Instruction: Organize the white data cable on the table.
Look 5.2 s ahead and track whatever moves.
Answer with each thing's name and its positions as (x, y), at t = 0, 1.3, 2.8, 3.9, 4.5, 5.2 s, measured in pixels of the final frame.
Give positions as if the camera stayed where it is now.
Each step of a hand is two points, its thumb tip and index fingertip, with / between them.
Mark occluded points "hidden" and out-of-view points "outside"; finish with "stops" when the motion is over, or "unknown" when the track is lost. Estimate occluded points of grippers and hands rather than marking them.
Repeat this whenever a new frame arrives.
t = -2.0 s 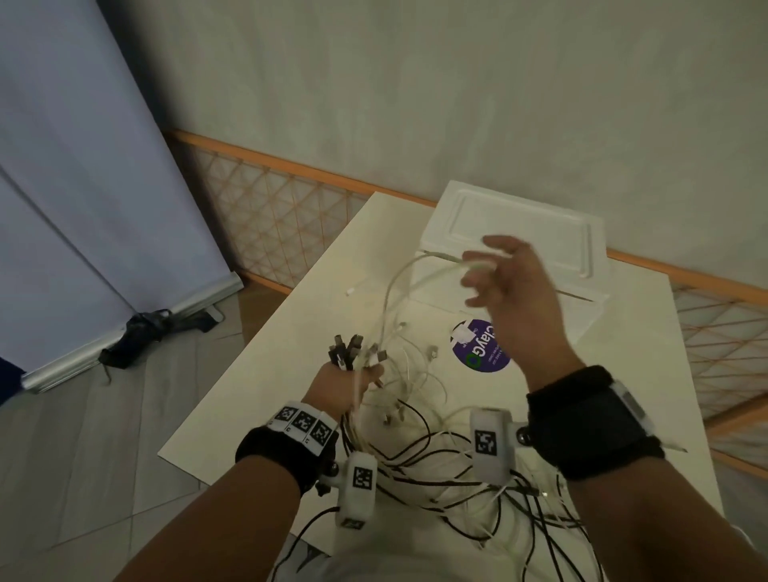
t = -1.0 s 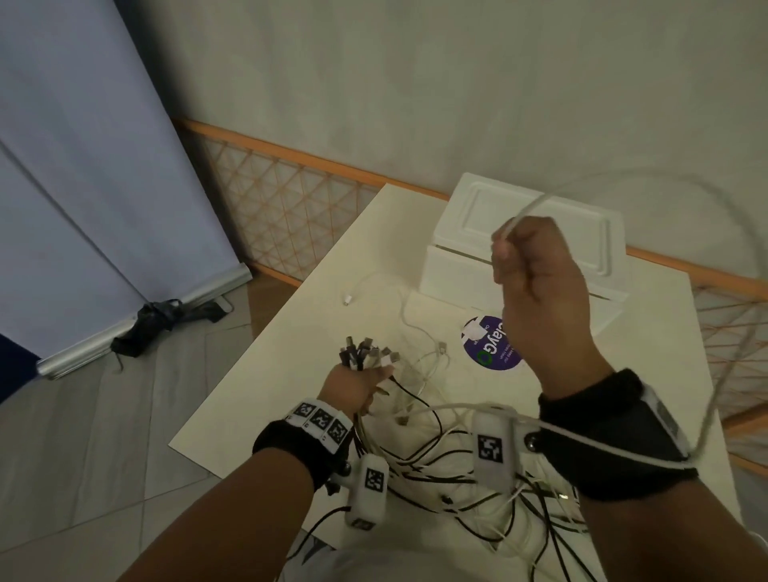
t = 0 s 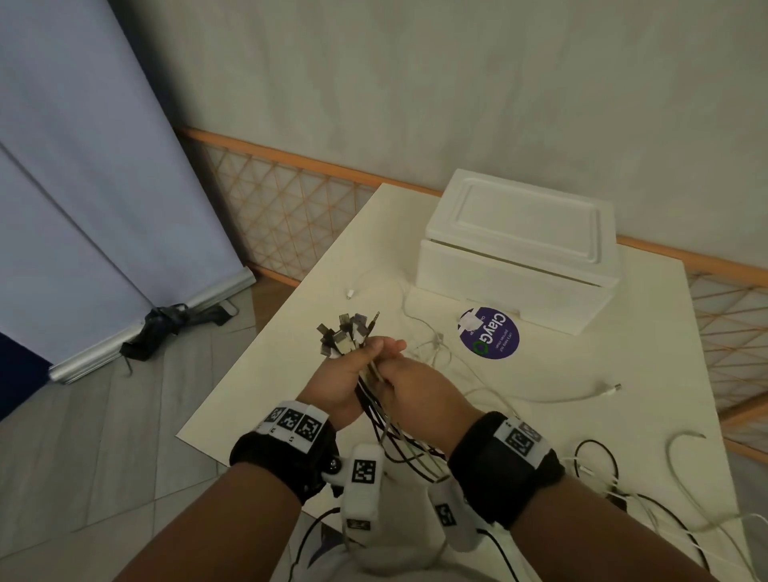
bundle of black and white cables: (372, 402) (362, 397) (359, 399) (328, 417) (313, 433) (322, 414)
thick white data cable: (540, 398) (530, 384) (535, 364) hidden hidden hidden
left hand: (381, 342)/(395, 343) (339, 305)/(323, 342) (376, 333)/(379, 326) (273, 333)/(273, 335) (258, 333)/(255, 346) (307, 338)/(326, 341)
right hand: (379, 379)/(381, 384) (399, 434)/(400, 415) (374, 325)/(381, 326) (489, 368)/(505, 376) (562, 341)/(548, 347) (366, 410)/(360, 405)

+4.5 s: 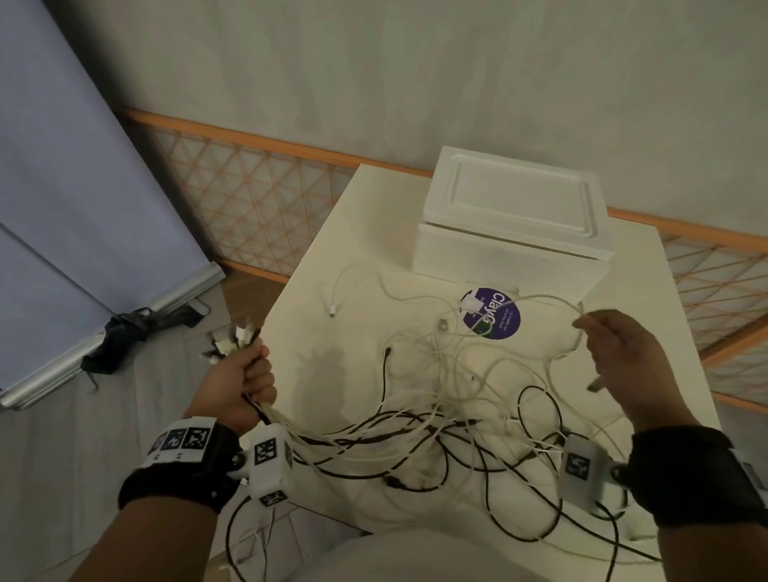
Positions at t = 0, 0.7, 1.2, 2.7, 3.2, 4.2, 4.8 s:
bundle of black and white cables: (336, 439) (344, 419) (359, 416) (361, 422) (365, 438) (352, 463) (375, 440)
white data cable: hidden hidden hidden (501, 342) (501, 342) (465, 329) (455, 303)
left hand: (262, 341)/(263, 355) (317, 340)/(338, 342) (308, 336)/(324, 337) (294, 332)/(283, 357) (324, 338)/(319, 356) (305, 364)/(293, 380) (355, 335)/(358, 356)
right hand: (587, 321)/(573, 328) (398, 412)/(387, 406) (506, 449)/(525, 458) (457, 462)/(468, 441) (445, 389)/(460, 348) (464, 378)/(453, 364) (428, 328)/(429, 334)

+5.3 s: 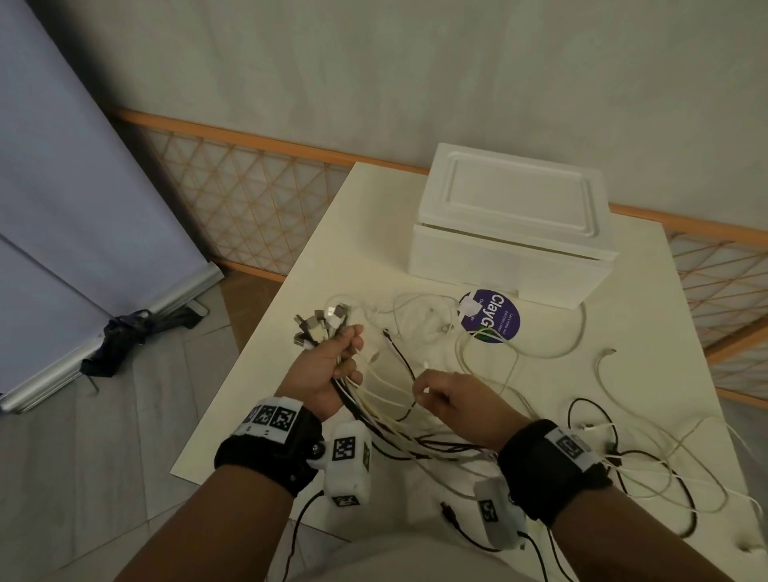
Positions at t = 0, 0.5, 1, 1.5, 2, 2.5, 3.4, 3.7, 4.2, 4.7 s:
bundle of black and white cables: (378, 426) (371, 422) (374, 425) (367, 390) (385, 425) (385, 429) (354, 456) (355, 465) (371, 483) (402, 497)
white data cable: (402, 390) (412, 406) (384, 360) (378, 376) (422, 377) (417, 356) (474, 405) (506, 415) (559, 444) (654, 432)
left hand: (349, 325)/(363, 329) (328, 320)/(343, 323) (380, 343)/(388, 349) (380, 331)/(386, 338) (389, 335)/(388, 350) (372, 335)/(363, 361) (303, 357)/(283, 380) (299, 359)/(278, 389) (329, 371)/(307, 399) (343, 383)/(326, 415)
right hand: (419, 396)/(418, 400) (456, 437)/(476, 435) (383, 371)/(387, 362) (390, 411)/(407, 417) (431, 377)/(455, 395) (422, 361)/(425, 375) (526, 381)/(524, 378) (533, 359)/(524, 382) (557, 347)/(531, 348) (615, 332)/(577, 318)

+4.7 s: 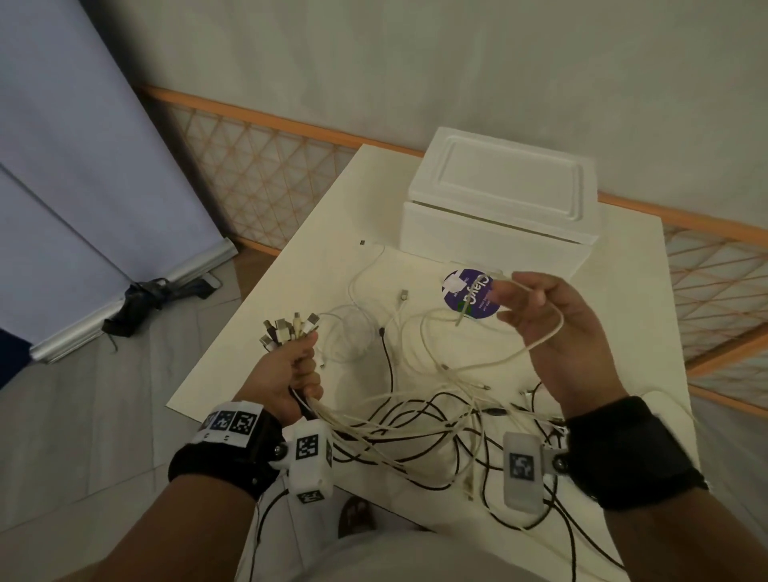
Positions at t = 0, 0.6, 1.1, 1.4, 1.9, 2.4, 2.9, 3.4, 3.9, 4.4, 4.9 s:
bundle of black and white cables: (360, 434) (358, 447) (378, 439) (356, 458) (379, 436) (357, 447) (340, 443) (353, 416) (328, 404) (317, 415) (309, 431)
white data cable: (528, 346) (510, 312) (395, 343) (409, 340) (405, 356) (412, 342) (469, 388) hidden hidden hidden hidden
left hand: (317, 333)/(298, 357) (283, 364)/(268, 386) (397, 357)/(400, 346) (309, 368)/(319, 372) (377, 350)/(375, 332) (309, 360)/(321, 362) (274, 360)/(282, 365) (327, 309)/(343, 323) (228, 322)/(230, 357) (225, 332)/(213, 362) (234, 345)/(216, 374)
right hand: (541, 284)/(516, 275) (525, 285)/(527, 276) (403, 347)/(409, 350) (464, 307)/(481, 327) (411, 351)/(417, 351) (471, 332)/(465, 339) (547, 385)/(541, 387) (339, 402)/(349, 314) (429, 426)/(430, 410) (527, 334)/(523, 328) (651, 240)/(638, 263)

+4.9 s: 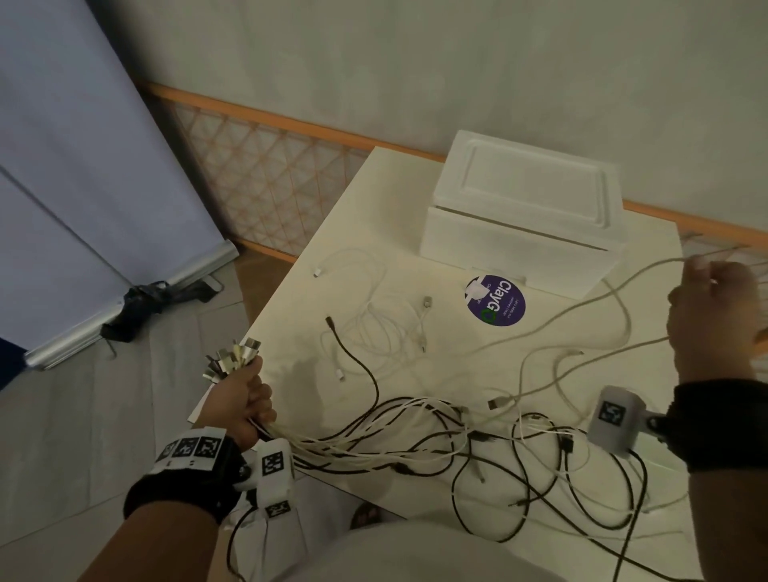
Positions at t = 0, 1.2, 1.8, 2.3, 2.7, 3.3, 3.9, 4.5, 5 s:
bundle of black and white cables: (342, 446) (336, 425) (339, 424) (367, 387) (385, 387) (400, 396) (384, 377) (389, 398) (376, 400)
thin white data cable: (370, 310) (370, 310) (362, 298) (380, 341) (440, 344) (414, 323) (460, 366) (462, 336) (426, 268)
left hand: (261, 358)/(246, 389) (241, 349)/(247, 382) (322, 344)/(336, 359) (346, 306)/(353, 310) (357, 297)/(373, 299) (392, 317)/(391, 316) (344, 287)/(348, 287) (362, 303)/(375, 298) (369, 311)/(385, 315)
right hand: (704, 251)/(685, 274) (450, 448)/(437, 431) (350, 354)/(356, 352) (412, 381)/(427, 393) (505, 359)/(510, 403) (435, 346)/(433, 326) (526, 417)/(540, 429) (498, 367)/(515, 377) (448, 273)/(441, 280)

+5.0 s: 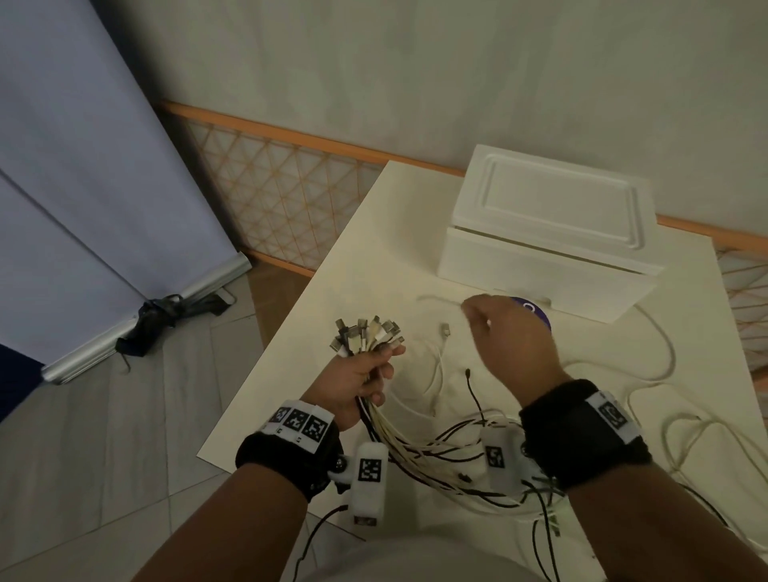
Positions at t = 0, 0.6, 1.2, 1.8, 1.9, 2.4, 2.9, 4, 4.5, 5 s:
bundle of black and white cables: (396, 444) (391, 431) (389, 443) (374, 469) (383, 470) (379, 469) (389, 455) (402, 446) (407, 437) (407, 397)
thin white data cable: (450, 302) (401, 377) (397, 395) (588, 422) (590, 445) hidden hidden hidden hidden hidden
thin white data cable: (432, 366) (432, 366) (432, 366) (432, 366) (432, 366) (436, 378) (517, 364) (432, 470) (467, 489) (652, 386)
left hand: (387, 345)/(404, 349) (390, 344)/(394, 343) (397, 345)/(382, 365) (308, 376)/(300, 397) (319, 374)/(311, 392) (361, 371)/(346, 385) (355, 352)/(337, 366) (395, 355)/(405, 351) (371, 331)/(369, 362) (317, 299)/(317, 331)
right hand: (473, 306)/(464, 312) (407, 389)/(408, 393) (400, 395)/(406, 396) (647, 389)/(669, 425) (595, 421)/(605, 426) (427, 391)/(417, 388) (486, 330)/(480, 333) (444, 388)/(437, 383) (450, 404)/(478, 412) (659, 407)/(679, 422)

